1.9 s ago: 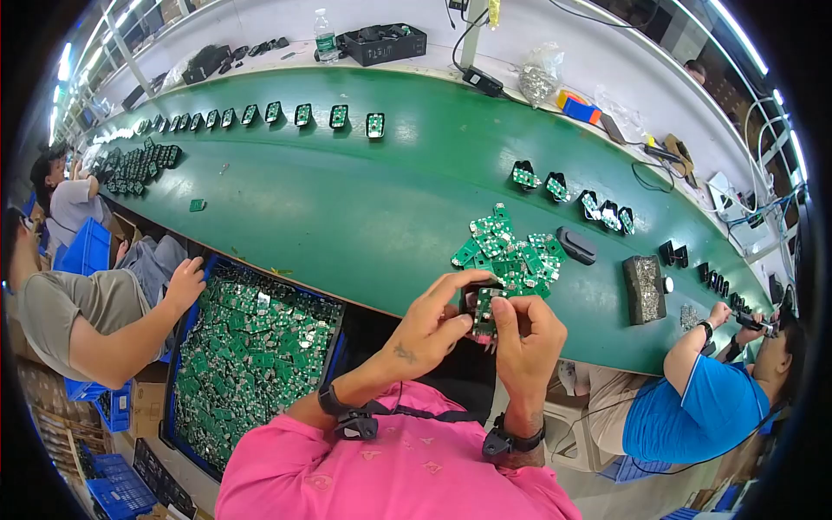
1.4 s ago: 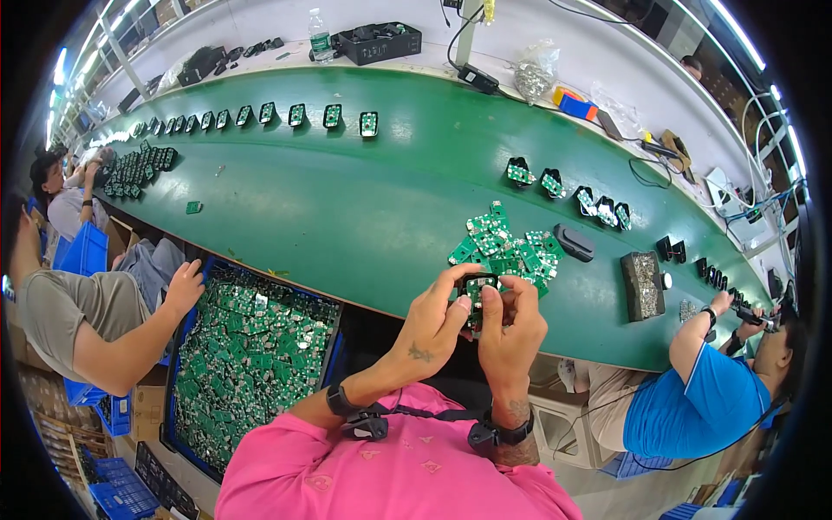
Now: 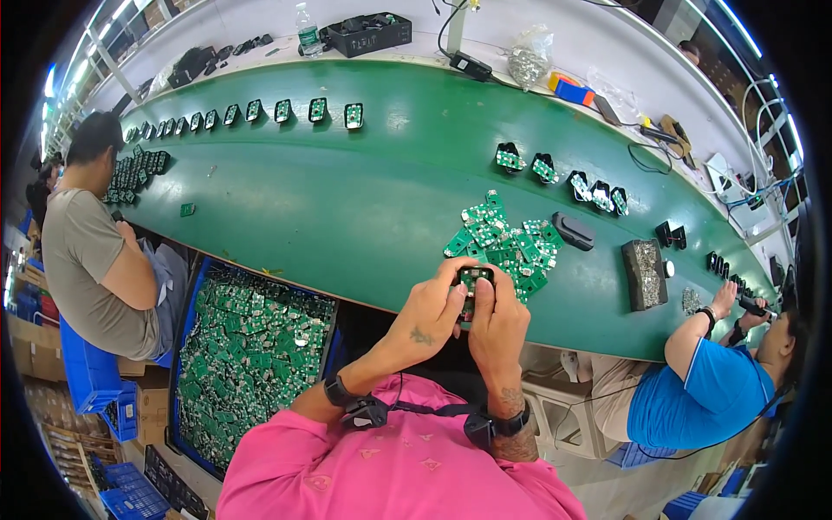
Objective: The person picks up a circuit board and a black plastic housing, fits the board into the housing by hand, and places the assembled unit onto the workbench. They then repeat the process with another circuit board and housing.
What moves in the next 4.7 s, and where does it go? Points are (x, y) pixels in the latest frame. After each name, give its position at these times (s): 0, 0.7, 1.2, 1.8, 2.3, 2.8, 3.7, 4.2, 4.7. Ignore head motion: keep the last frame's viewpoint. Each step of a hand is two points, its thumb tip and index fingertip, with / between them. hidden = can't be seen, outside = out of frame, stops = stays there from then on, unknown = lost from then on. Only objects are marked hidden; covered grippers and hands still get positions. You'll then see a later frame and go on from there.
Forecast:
black plastic housing: (473, 291) (427, 157) (379, 123) stops
green circuit board: (472, 290) (427, 156) (379, 122) stops
black plastic housing: (507, 156) (507, 156) (507, 156) (499, 191) (484, 246) (480, 272) stops
green circuit board: (510, 160) (510, 160) (510, 160) (500, 202) (485, 252) (494, 282) (480, 286) (476, 286) (477, 295)
left hand: (462, 287)/(474, 267) (416, 157)/(421, 146) (479, 167)/(466, 122) (499, 221)/(500, 174) (487, 276)/(478, 219) (477, 307)/(484, 247) (468, 301)/(483, 253) (467, 302)/(464, 250) (468, 306)/(464, 249)
right hand: (483, 282)/(484, 269) (434, 286)/(449, 264) (419, 302)/(424, 297) (526, 233)/(538, 202) (476, 279)/(496, 282) (505, 278)/(511, 273) (476, 309)/(474, 298) (495, 307)/(489, 295) (501, 307)/(497, 309)

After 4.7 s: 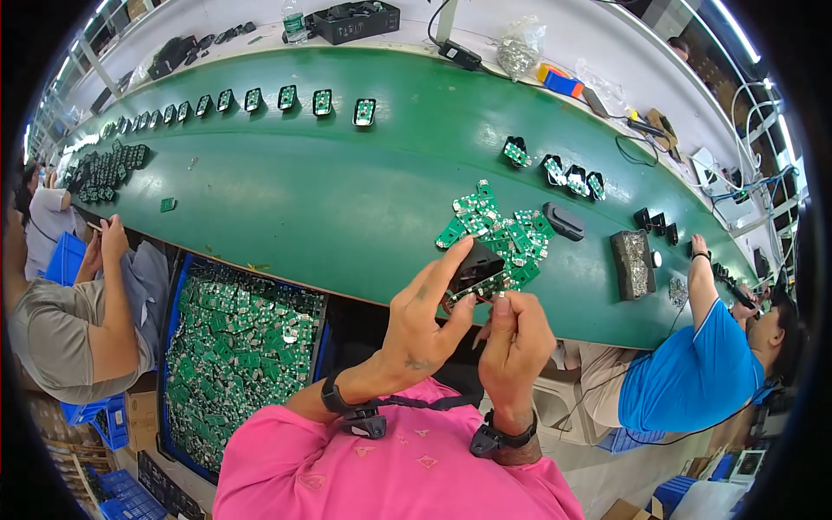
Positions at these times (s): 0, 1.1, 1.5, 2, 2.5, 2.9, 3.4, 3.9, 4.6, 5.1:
black plastic housing: (476, 268) (493, 277) (491, 272) (465, 279) (458, 282) (490, 307) (485, 312) (492, 320) (484, 310) (473, 296)
green circuit board: (478, 289) (503, 291) (500, 288) (479, 298) (467, 303) (496, 318) (490, 319) (488, 326) (484, 311) (472, 293)
left hand: (466, 299)/(461, 241) (472, 302)/(501, 252) (469, 302)/(494, 251) (454, 281)/(467, 257) (453, 292)/(455, 259) (462, 309)/(480, 257) (468, 315)/(491, 281) (468, 311)/(495, 274) (466, 307)/(479, 276) (457, 288)/(465, 265)
right hand: (500, 300)/(496, 301) (498, 312)/(499, 308) (489, 310)/(492, 308) (483, 303)/(492, 304) (475, 289)/(471, 308) (501, 315)/(506, 327) (491, 318)/(504, 335) (493, 327)/(487, 340) (485, 312)/(491, 321) (474, 288)/(484, 257)

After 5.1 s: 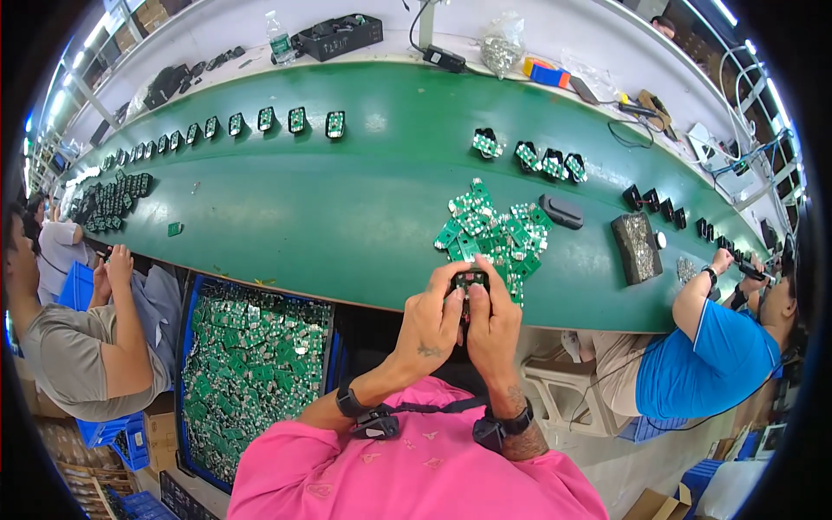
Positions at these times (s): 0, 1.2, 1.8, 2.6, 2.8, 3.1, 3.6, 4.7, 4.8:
black plastic housing: (469, 291) (360, 128) stops
green circuit board: (469, 289) (360, 126) stops
black plastic housing: (485, 142) (478, 138) (488, 234) (495, 258) (491, 260) (486, 262) (494, 264) (498, 262) (502, 264)
green circuit board: (487, 146) (482, 143) (508, 244) (500, 271) (494, 274) (489, 272) (496, 284) stops
left hand: (457, 286)/(463, 263) (483, 167)/(469, 135) (488, 276)/(473, 223) (496, 302)/(486, 244) (489, 296)/(483, 246) (481, 298)/(478, 242) (480, 308)/(505, 252) (485, 304)/(514, 240) (485, 306)/(516, 242)
right hand: (474, 285)/(481, 253) (540, 283)/(540, 279) (488, 281)/(503, 265) (501, 287)/(502, 283) (496, 290)/(494, 284) (503, 295)/(503, 294) (503, 309)/(506, 306) (509, 304)/(513, 299) (510, 306)/(515, 302)

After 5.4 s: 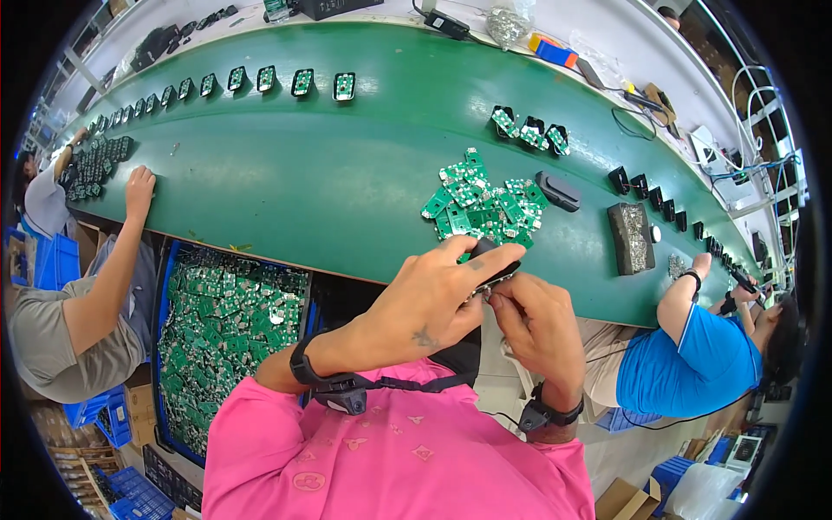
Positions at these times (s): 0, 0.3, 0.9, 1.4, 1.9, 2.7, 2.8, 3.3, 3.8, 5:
black plastic housing: (491, 263) (496, 258) (458, 235) (474, 263) (480, 290) (482, 282) (481, 280) (476, 273) (472, 269) (347, 87)
green circuit board: (493, 281) (493, 270) (466, 261) (482, 285) (475, 300) (480, 286) (481, 282) (476, 274) (472, 267) (347, 86)
left hand: (474, 298)/(519, 249) (480, 281)/(508, 232) (444, 235)/(451, 215) (461, 264)/(464, 235) (464, 300)/(482, 255) (463, 294)/(481, 255) (466, 286)/(479, 252) (463, 272)/(470, 245) (463, 265)/(473, 243) (360, 83)/(357, 75)
right hand: (498, 305)/(500, 302) (494, 288)/(497, 286) (471, 283)/(475, 278) (489, 293)/(491, 298) (484, 305)/(485, 312) (487, 284)/(491, 299) (488, 282)/(494, 296) (487, 278)/(498, 289) (482, 268)/(482, 255) (561, 286)/(560, 284)

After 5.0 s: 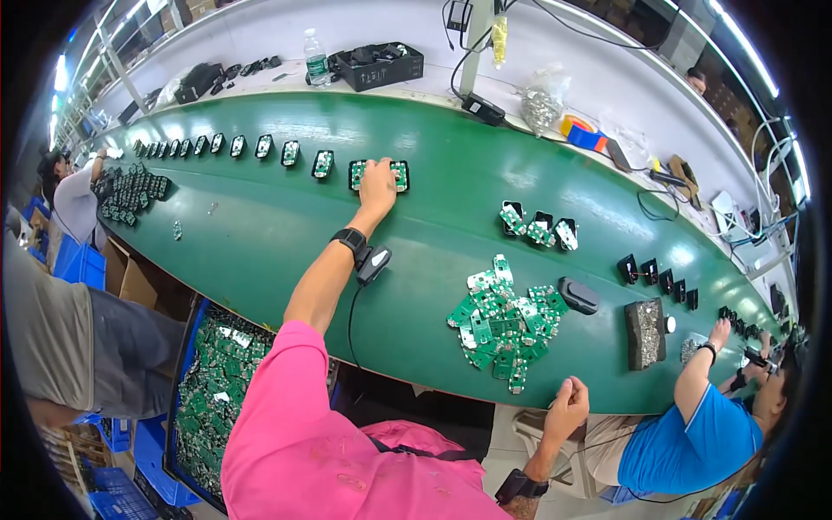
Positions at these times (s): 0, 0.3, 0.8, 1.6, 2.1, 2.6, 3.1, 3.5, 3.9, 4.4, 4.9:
black plastic housing: (511, 217) (511, 217) (505, 219) (487, 318) (478, 344) (471, 363) (483, 368) (483, 372) (490, 372) (494, 377) (486, 386)
green circuit board: (514, 220) (514, 220) (507, 225) (501, 326) (489, 357) (481, 371) (490, 381) (494, 383) (498, 385) (504, 387) (493, 397)
left hand: (391, 171)/(388, 161) (417, 180)/(411, 150) (504, 243)/(504, 203) (494, 350)/(493, 294) (478, 364)/(488, 316) (464, 381)/(478, 328) (462, 389)/(497, 346) (472, 391)/(497, 338) (467, 394)/(506, 351) (471, 399)/(512, 362) (464, 401)/(500, 352)
right hand: (569, 380)/(569, 377) (565, 375)/(564, 375) (555, 345)/(558, 340) (502, 335)/(502, 353) (493, 364)/(493, 350) (488, 384)/(493, 384) (492, 395)/(494, 394) (495, 390)/(498, 387) (499, 397)/(500, 395) (504, 397)/(503, 397) (497, 404)/(498, 402)

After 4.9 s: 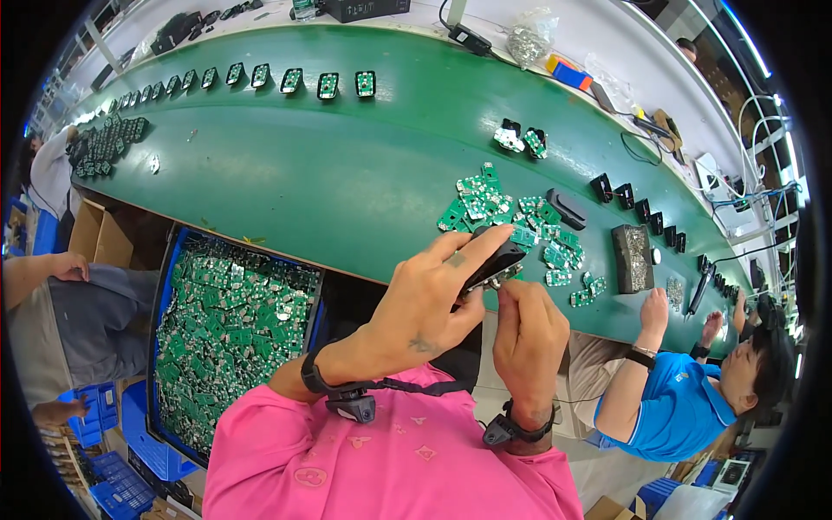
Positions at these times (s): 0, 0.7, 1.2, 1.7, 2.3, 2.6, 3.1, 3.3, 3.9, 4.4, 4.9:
black plastic housing: (494, 260) (493, 252) (494, 256) (495, 268) (464, 243) (447, 260) (473, 270) (470, 270) (456, 264) (450, 255) (453, 226)
green circuit board: (501, 277) (503, 269) (502, 272) (507, 273) (483, 266) (471, 267) (469, 279) (466, 278) (456, 266) (450, 252) (453, 225)
left hand: (467, 290)/(505, 227) (470, 290)/(506, 227) (472, 287)/(506, 228) (480, 291)/(504, 246) (458, 252)/(463, 232) (445, 269)/(448, 226) (449, 279)/(473, 235) (448, 283)/(471, 236) (448, 260)/(457, 239) (440, 246)/(447, 226) (447, 216)/(453, 220)
right hand: (501, 296)/(503, 290) (496, 294)/(499, 292) (500, 299)/(500, 288) (501, 291)/(498, 286) (500, 269)/(496, 278) (488, 266)/(478, 286) (477, 278)/(477, 290) (475, 273)/(472, 288) (470, 263)/(476, 263) (459, 247)/(462, 222) (483, 226)/(468, 209)

